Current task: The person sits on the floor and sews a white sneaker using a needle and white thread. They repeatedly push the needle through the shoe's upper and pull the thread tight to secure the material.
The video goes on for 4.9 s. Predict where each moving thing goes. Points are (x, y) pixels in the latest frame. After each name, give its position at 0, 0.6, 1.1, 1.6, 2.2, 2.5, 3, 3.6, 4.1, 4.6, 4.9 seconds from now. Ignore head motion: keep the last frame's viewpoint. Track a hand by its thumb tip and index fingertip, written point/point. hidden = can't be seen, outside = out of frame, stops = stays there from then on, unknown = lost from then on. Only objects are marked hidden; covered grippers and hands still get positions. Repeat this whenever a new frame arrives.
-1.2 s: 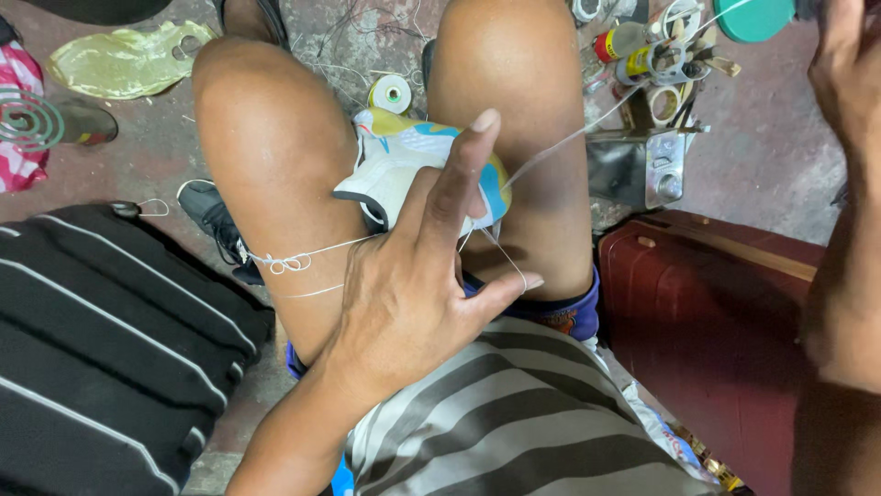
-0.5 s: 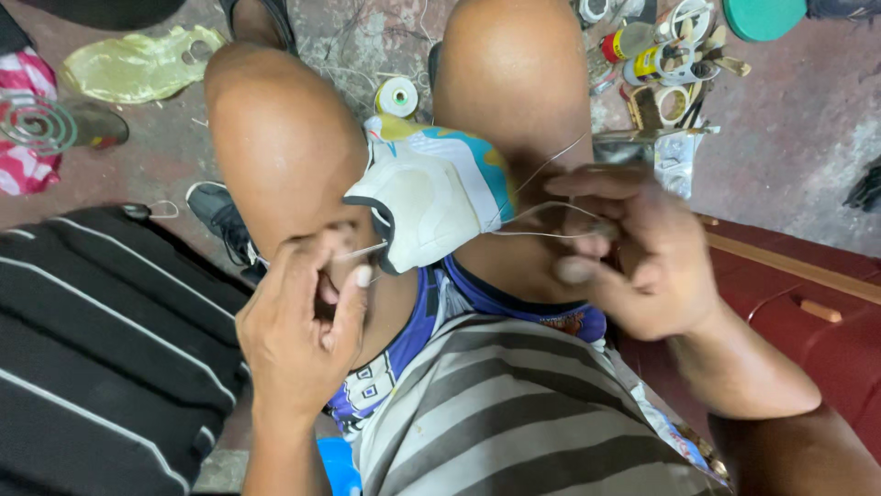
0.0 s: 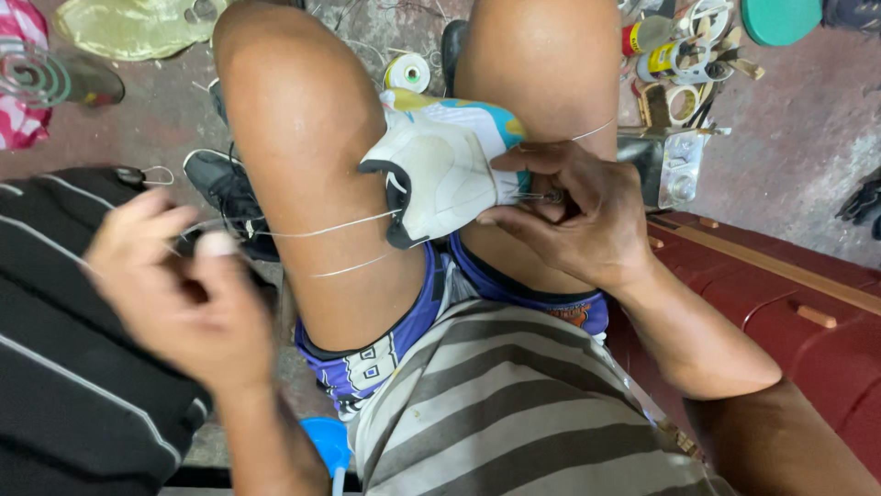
white sneaker with teal and yellow sole: (443, 165) (466, 174) (449, 177) (442, 182) (509, 143) (526, 114) (495, 108) (460, 107) (458, 133) (464, 122) (497, 133)
sewing awl with brass-colored handle: (548, 197) (566, 196) (507, 240) (515, 230) (755, 125) (687, 220) (622, 207) (543, 166) (590, 172) (632, 177) (623, 199)
white sewing thread: (324, 230) (398, 207) (303, 250) (332, 219) (304, 221) (326, 191) (326, 191) (326, 191) (286, 211) (431, 233) (326, 207)
left hand: (243, 242)/(229, 253) (392, 216)/(367, 260) (412, 243)/(408, 214) (288, 256)/(285, 238) (506, 173)/(464, 169) (532, 157)/(479, 155) (506, 157)/(451, 162) (492, 170)/(437, 184) (449, 205)/(395, 185) (356, 253)/(376, 247) (478, 168)/(474, 171)
right hand: (486, 221)/(510, 164) (534, 243)/(581, 116) (474, 247)/(491, 241) (477, 218)/(489, 216) (752, 142)/(720, 139) (649, 196)/(642, 165) (593, 192)/(573, 162) (568, 214)/(557, 176) (543, 188)/(563, 174) (602, 178)/(604, 162) (593, 190)/(604, 175)

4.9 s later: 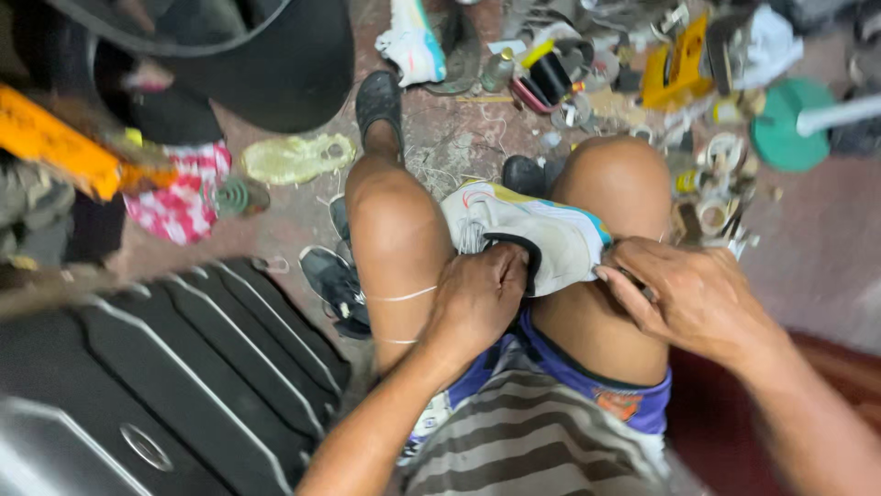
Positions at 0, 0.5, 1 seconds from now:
white sneaker with teal and yellow sole: (530, 237) (548, 218) (542, 226)
white sewing thread: (406, 295) (403, 285) (397, 277)
left hand: (518, 262)/(515, 264) (541, 233)/(549, 241) (528, 256)/(520, 270)
right hand: (608, 275)/(616, 263) (601, 254)/(611, 236) (603, 267)/(610, 256)

